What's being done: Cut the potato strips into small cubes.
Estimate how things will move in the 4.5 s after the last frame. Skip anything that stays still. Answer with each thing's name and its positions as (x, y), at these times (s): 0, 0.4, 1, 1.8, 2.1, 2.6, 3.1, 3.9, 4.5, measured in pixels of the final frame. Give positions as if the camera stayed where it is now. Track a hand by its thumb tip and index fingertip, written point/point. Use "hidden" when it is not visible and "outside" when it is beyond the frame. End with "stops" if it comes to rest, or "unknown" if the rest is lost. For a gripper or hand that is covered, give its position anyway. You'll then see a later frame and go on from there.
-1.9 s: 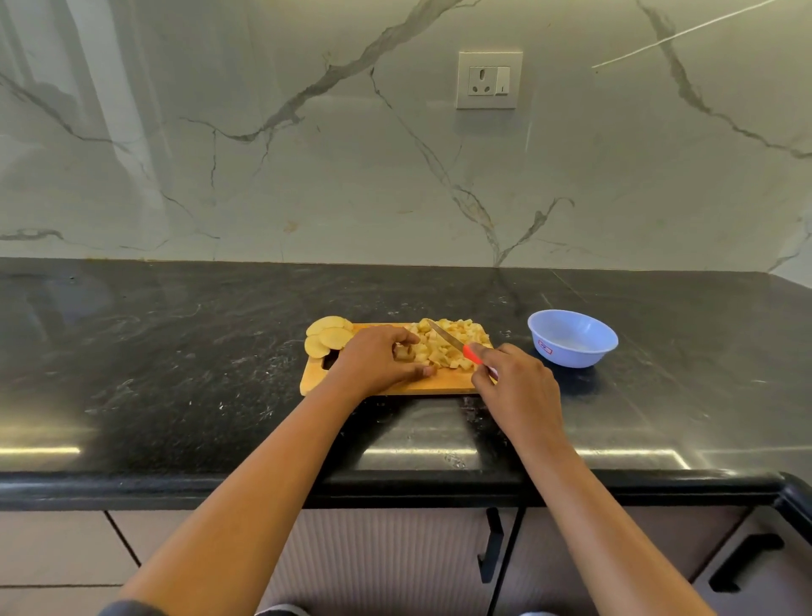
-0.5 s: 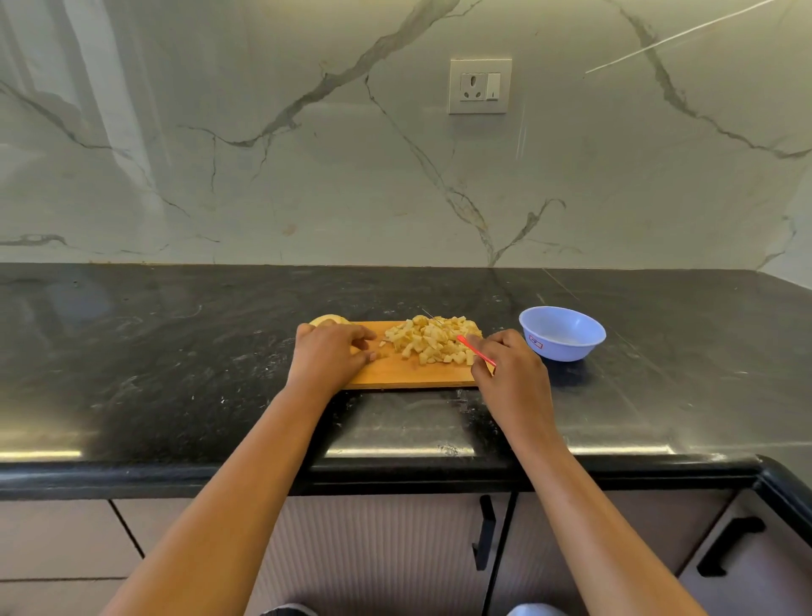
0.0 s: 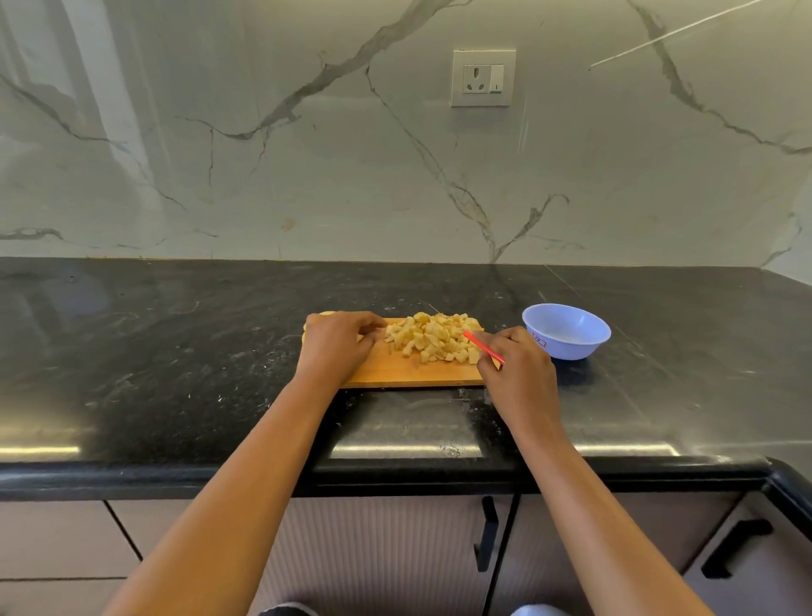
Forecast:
small knife with red handle: (473, 339) (472, 340) (473, 342) (421, 339) (421, 337) (424, 336) (407, 346) (408, 355) (419, 349)
round potato slice: hidden hidden hidden (331, 329) (329, 328) (322, 325) (336, 334) (311, 311) (364, 366)
left hand: (378, 322)/(382, 314) (404, 333)/(399, 329) (374, 331)/(371, 325) (344, 336)/(326, 311) (331, 319)/(323, 310) (321, 313)/(319, 311) (336, 321)/(336, 316) (300, 297)/(303, 294) (366, 348)/(371, 338)
right hand: (483, 351)/(473, 324) (482, 351)/(476, 324) (481, 354)/(474, 328) (430, 354)/(423, 329) (431, 352)/(424, 326) (432, 350)/(428, 324) (420, 352)/(411, 332) (418, 361)/(409, 343) (427, 349)/(422, 328)

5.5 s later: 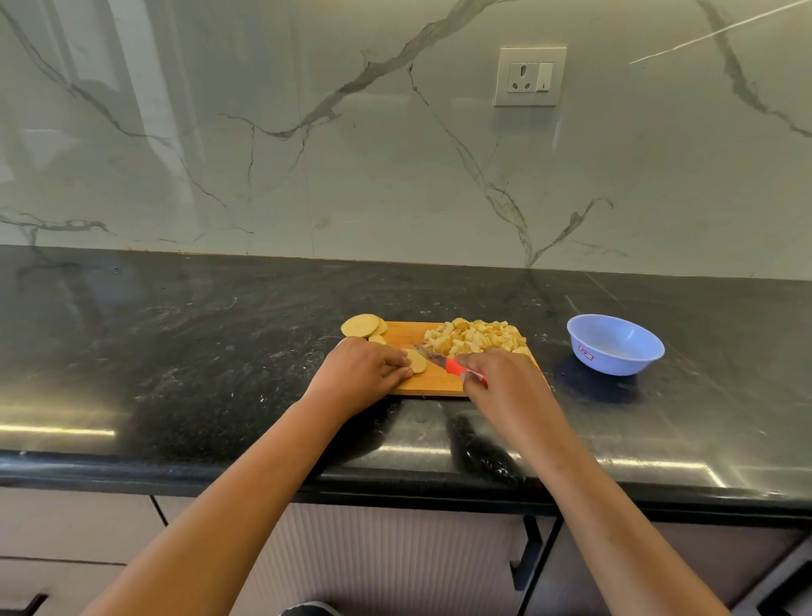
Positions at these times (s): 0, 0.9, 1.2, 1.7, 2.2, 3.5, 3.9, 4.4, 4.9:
small knife with red handle: (453, 366) (470, 400) (444, 368) (437, 375) (446, 371) (444, 373) (426, 376) (423, 392) (488, 421)
left hand: (412, 365)/(410, 355) (412, 365)/(406, 359) (407, 369)/(408, 361) (406, 367)/(408, 358) (399, 366)/(404, 355) (405, 358)/(407, 350) (406, 352)/(403, 342) (405, 354)/(404, 343) (402, 365)/(413, 327)
right hand: (465, 361)/(450, 339) (480, 395)/(458, 382) (453, 366)/(437, 349) (443, 376)/(427, 356) (457, 368)/(438, 348) (450, 370)/(434, 339) (429, 373)/(416, 348) (423, 396)/(416, 360) (501, 422)/(475, 386)

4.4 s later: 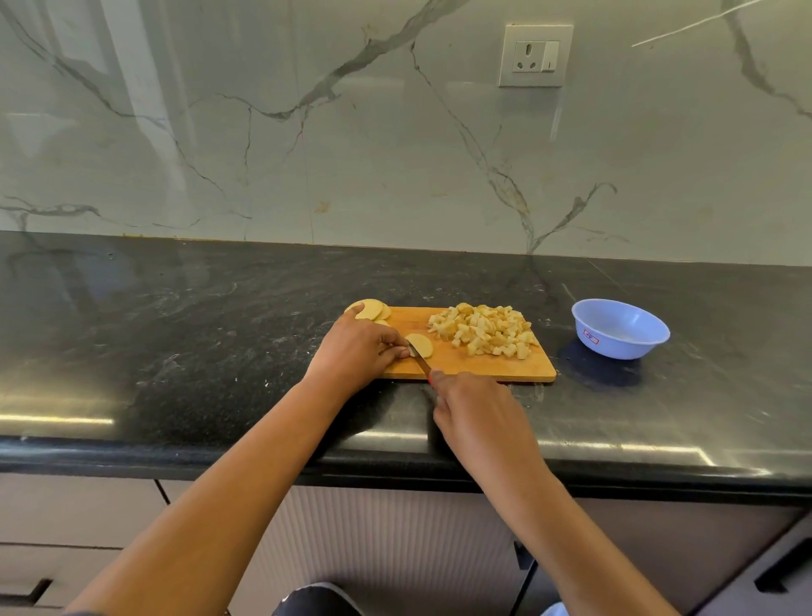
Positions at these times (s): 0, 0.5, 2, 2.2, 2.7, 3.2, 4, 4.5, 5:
small knife with red handle: (431, 376) (499, 404) (460, 365) (453, 364) (458, 377) (449, 361) (448, 369) (431, 364) (441, 386)
left hand: (412, 339)/(410, 328) (408, 349)/(419, 312) (426, 347)/(418, 331) (426, 348)/(417, 332) (431, 348)/(414, 331) (417, 340)/(408, 328) (416, 345)/(406, 326) (414, 341)/(407, 334) (414, 342)/(403, 321)
right hand: (431, 380)/(423, 344) (513, 405)/(485, 369) (465, 364)/(451, 336) (461, 363)/(444, 355) (463, 380)/(452, 344) (454, 359)/(439, 333) (449, 368)/(439, 337) (428, 362)/(420, 340) (445, 385)/(433, 372)

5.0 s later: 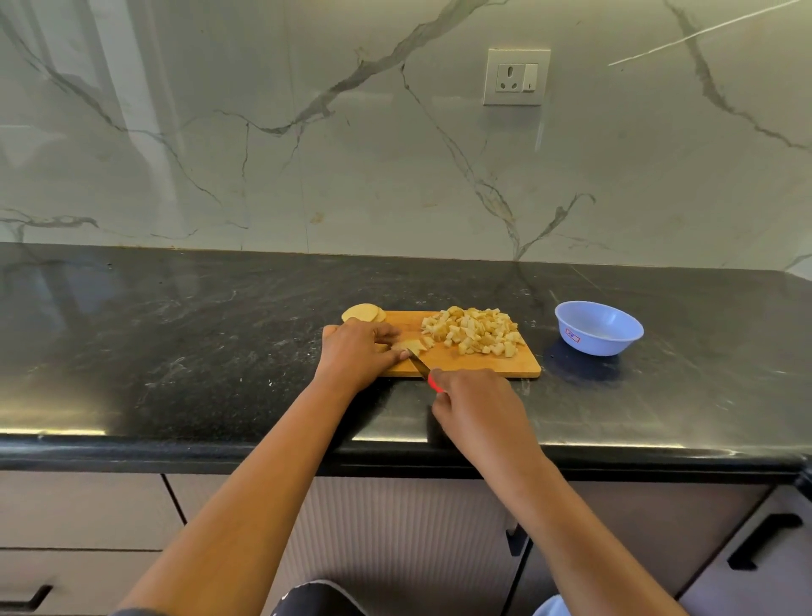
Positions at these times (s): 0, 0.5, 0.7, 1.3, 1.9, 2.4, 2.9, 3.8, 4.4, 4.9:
small knife with red handle: (434, 380) (420, 364) (416, 362) (474, 340) (485, 336) (486, 334) (489, 333) (470, 342) stops
round potato slice: (409, 347) (409, 346) (412, 346) (413, 347) (429, 339) hidden hidden hidden hidden hidden
small potato slice: (340, 336) (340, 336) (340, 336) (340, 336) (340, 336) hidden hidden (343, 335) (378, 342) (410, 348)
left hand: (407, 341)/(397, 322) (400, 341)/(392, 334) (401, 341)/(393, 335) (403, 339)/(394, 326) (429, 317)/(436, 305) (417, 350)/(419, 341) (431, 339)/(427, 324) (352, 336)/(335, 328) (387, 334)/(388, 324) (413, 350)/(408, 335)
right hand: (438, 379)/(426, 368) (418, 362)/(409, 336) (415, 362)/(406, 342) (482, 359)/(473, 326) (489, 346)/(488, 315) (491, 347)/(490, 318) (494, 345)/(492, 318) (477, 352)/(471, 326) stops

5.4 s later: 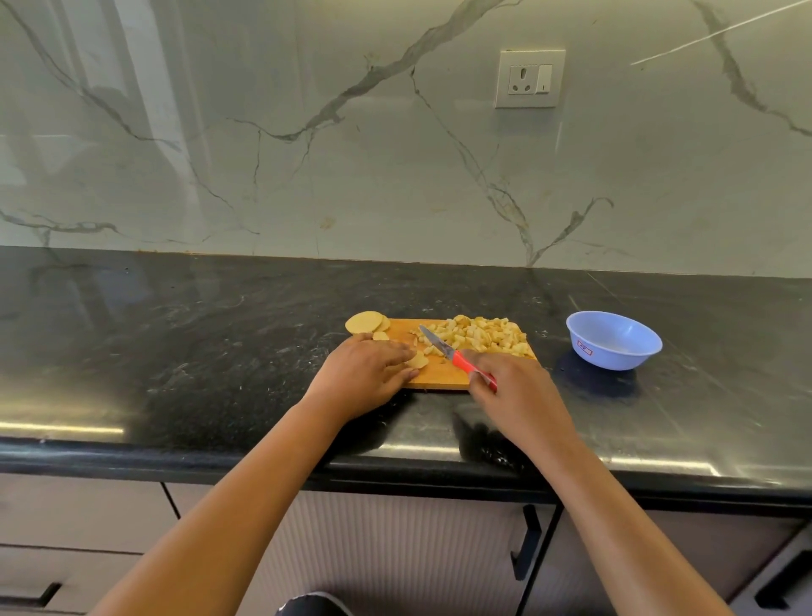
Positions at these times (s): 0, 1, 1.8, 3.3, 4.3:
small knife with red handle: (459, 361) (457, 384) (438, 365) (436, 393) (493, 353)
left hand: (417, 367)/(417, 349) (420, 375)/(420, 357) (411, 372)/(412, 364) (406, 368)/(413, 360) (409, 363)/(434, 351)
right hand: (469, 368)/(456, 340) (462, 389)/(447, 374) (444, 369)/(435, 364) (441, 394)/(432, 384) (503, 366)/(499, 338)

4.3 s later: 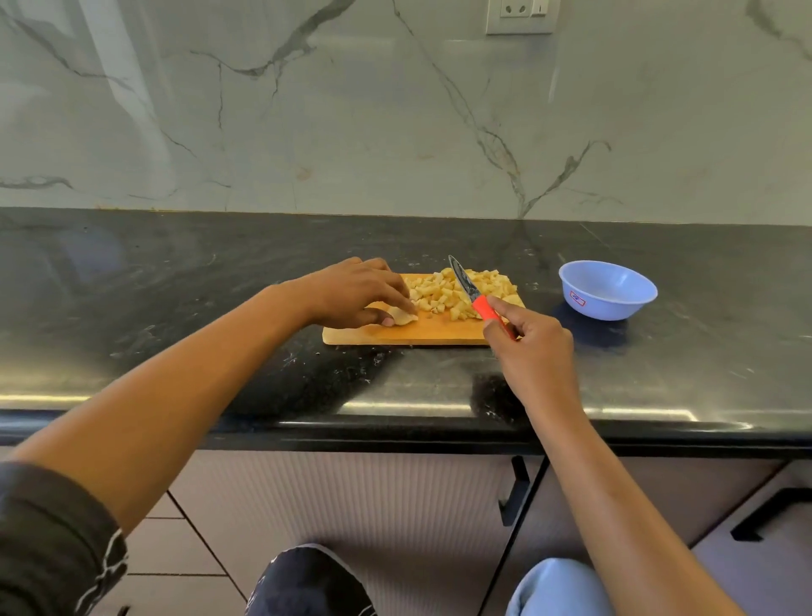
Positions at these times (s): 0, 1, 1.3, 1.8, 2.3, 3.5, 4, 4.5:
small knife with red handle: (482, 305) (455, 332) (471, 341) (463, 336) (439, 333) (420, 332) (442, 343) (432, 338)
left hand: (394, 319)/(421, 306) (408, 315)/(399, 293) (403, 309)/(401, 301) (410, 310)/(403, 299) (410, 310)/(404, 300) (404, 309)/(398, 307) (397, 305)/(393, 303) (389, 306)/(387, 309)
right hand: (493, 318)/(489, 289) (463, 341)/(450, 309) (481, 343)/(464, 314) (469, 336)/(453, 308) (442, 334)/(432, 325) (417, 338)/(413, 327) (446, 346)/(431, 324) (433, 339)/(419, 308)

